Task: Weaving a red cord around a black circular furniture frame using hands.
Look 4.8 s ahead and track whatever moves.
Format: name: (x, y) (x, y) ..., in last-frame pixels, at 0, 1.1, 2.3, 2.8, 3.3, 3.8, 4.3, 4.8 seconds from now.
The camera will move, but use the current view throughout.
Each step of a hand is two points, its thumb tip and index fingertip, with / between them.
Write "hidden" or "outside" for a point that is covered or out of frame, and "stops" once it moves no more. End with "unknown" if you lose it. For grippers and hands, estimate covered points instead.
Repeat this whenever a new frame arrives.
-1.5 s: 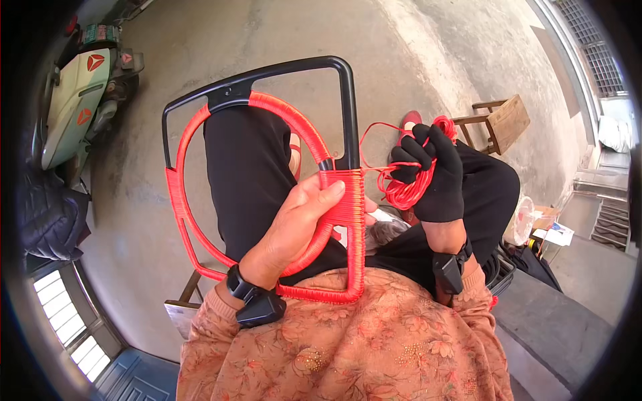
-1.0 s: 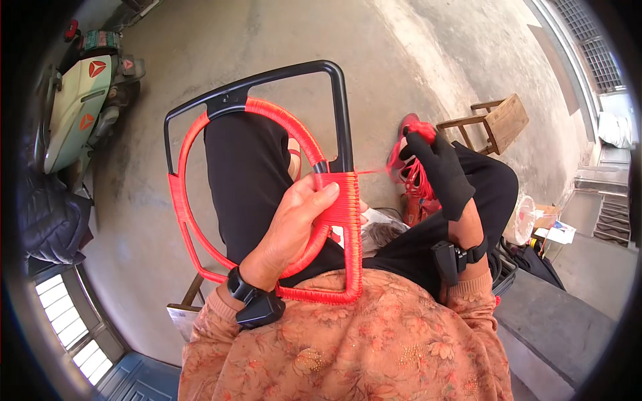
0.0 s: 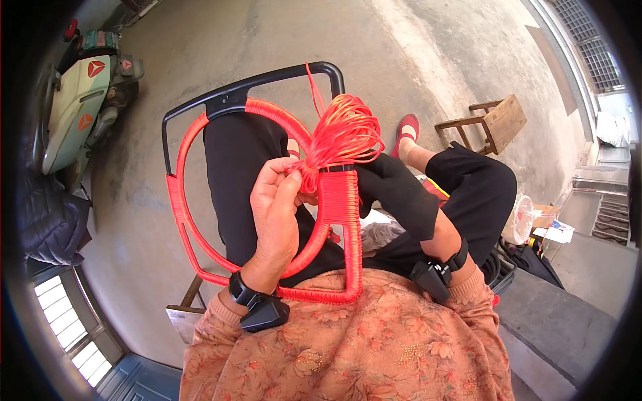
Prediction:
black metal frame wrapped in red cord: (263, 182) (264, 182) (267, 182) (264, 183) (265, 181) (249, 185) (230, 199) (244, 198)
bundle of red cord: (339, 138) (300, 144) (425, 164) (402, 177) (428, 165) (337, 152) (269, 221) (265, 241)
left hand: (292, 172)/(297, 163) (307, 186)/(319, 173) (321, 177)/(321, 170) (326, 179)/(326, 174) (319, 173)/(333, 159) (233, 171)/(269, 160) (207, 202)/(252, 183) (229, 197)/(271, 180)
right hand: (349, 170)/(337, 171) (332, 194)/(326, 169) (432, 169)/(421, 155) (380, 191)/(381, 193) (424, 143)/(410, 141) (303, 148)/(294, 136) (250, 226)/(236, 193) (263, 235)/(250, 201)

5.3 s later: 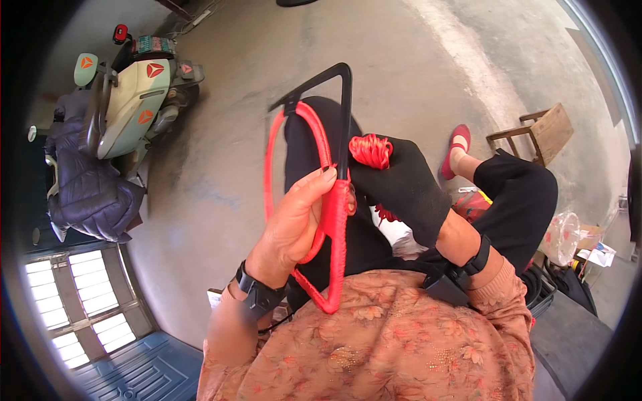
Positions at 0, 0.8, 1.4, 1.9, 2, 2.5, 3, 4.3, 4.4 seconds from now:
bundle of red cord: (372, 157) (405, 193) (428, 177) (447, 188) (481, 187) (520, 186) (400, 189) (429, 206) (431, 204)
left hand: (326, 168)/(340, 179) (364, 167)/(378, 165) (385, 182)/(388, 179) (387, 175)/(385, 169) (385, 172)/(383, 170) (358, 170)/(369, 163) (349, 169)/(352, 158) (358, 169)/(361, 173) (358, 169)/(362, 172)
right hand: (349, 165)/(350, 164) (383, 200)/(390, 201) (426, 143)/(419, 162) (447, 157)/(441, 178) (495, 161)/(483, 175) (527, 206)/(529, 174) (397, 163)/(392, 139) (419, 189)/(411, 189) (417, 182)/(408, 184)

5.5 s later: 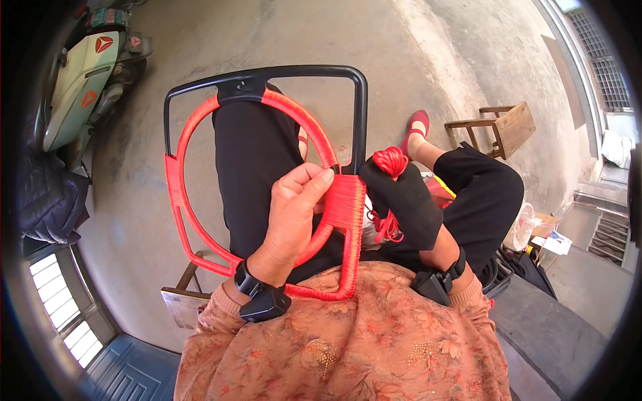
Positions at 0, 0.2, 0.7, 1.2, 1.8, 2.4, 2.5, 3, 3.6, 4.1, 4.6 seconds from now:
black metal frame wrapped in red cord: (264, 180) (265, 182) (269, 180) (263, 179) (277, 178) (266, 178) stops
bundle of red cord: (388, 180) (391, 180) (393, 181) (510, 200) (511, 157) (311, 133) (286, 141) (420, 142) (391, 204) (411, 230) (508, 201)
left hand: (325, 170)/(333, 176) (320, 169)/(330, 168) (327, 162)/(328, 158) (333, 172)/(353, 177) (314, 151)/(349, 155) (316, 174)/(325, 155) (322, 174)/(333, 159) (314, 163)/(328, 154) (321, 171)/(321, 167) (334, 170)/(336, 169) (326, 166)/(337, 171)
right hand: (363, 170)/(368, 187) (365, 171)/(370, 186) (372, 181)/(378, 196) (542, 176)/(528, 166) (524, 145)/(524, 127) (356, 176)/(347, 166) (347, 179)/(337, 161) (432, 164)/(427, 146) (373, 188)/(376, 203) (368, 240)/(388, 231) (545, 177)/(535, 158)

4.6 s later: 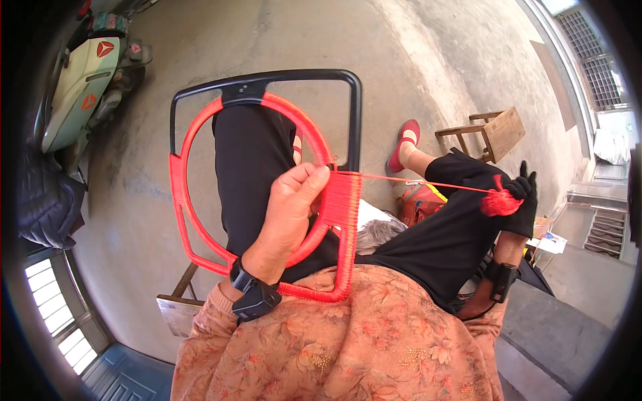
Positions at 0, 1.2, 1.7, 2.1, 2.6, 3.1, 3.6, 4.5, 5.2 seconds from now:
bundle of red cord: (500, 202) (301, 151) (362, 159) (449, 161) (435, 192) (414, 196) (398, 193) (380, 196) (377, 195)
left hand: (321, 169)/(331, 174) (302, 160)/(324, 152) (308, 172)/(296, 148) (319, 169)/(327, 169) (316, 164)/(321, 168) (317, 164)/(325, 171) (346, 182)/(360, 182) (327, 181)/(318, 174) (329, 178)/(316, 172)
right hand: (535, 175)/(523, 158) (375, 112)/(358, 109) (361, 172)/(361, 149) (447, 162)/(449, 159) (451, 154)/(436, 141) (409, 166)/(392, 158) (418, 143)/(410, 160) (364, 164)/(363, 175) (362, 163)/(357, 173)

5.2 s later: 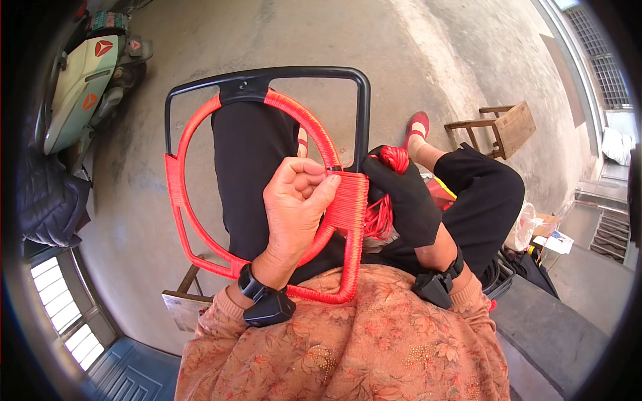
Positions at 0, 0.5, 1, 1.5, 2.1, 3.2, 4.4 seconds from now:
left hand: (334, 177)/(320, 172) (335, 176)/(322, 174) (325, 165)/(332, 176) (327, 163)/(336, 174) (335, 170)/(340, 172) stops
right hand: (369, 162)/(364, 171) (368, 162)/(364, 171) (387, 154)/(375, 166) (390, 151)/(377, 162) (394, 150)/(378, 161) (392, 152)/(376, 161) (388, 154)/(377, 161)

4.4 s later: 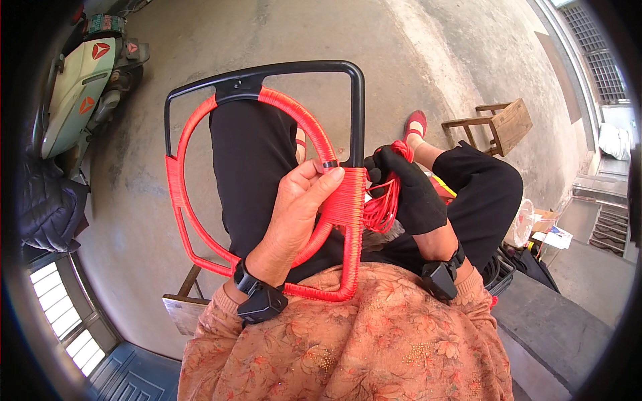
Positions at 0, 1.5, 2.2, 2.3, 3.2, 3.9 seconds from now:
bundle of red cord: (387, 193) (493, 144) (345, 140) (330, 136) (414, 169) (407, 193)
left hand: (336, 168)/(343, 167) (318, 152)/(337, 139) (308, 163)/(314, 151) (310, 164)/(315, 147) (330, 167)/(334, 151) (331, 167)/(328, 164)
right hand: (388, 152)/(377, 159) (501, 132)/(502, 112) (396, 148)/(384, 148) (379, 157)/(365, 145) (436, 147)/(419, 138) (388, 179)/(382, 179)

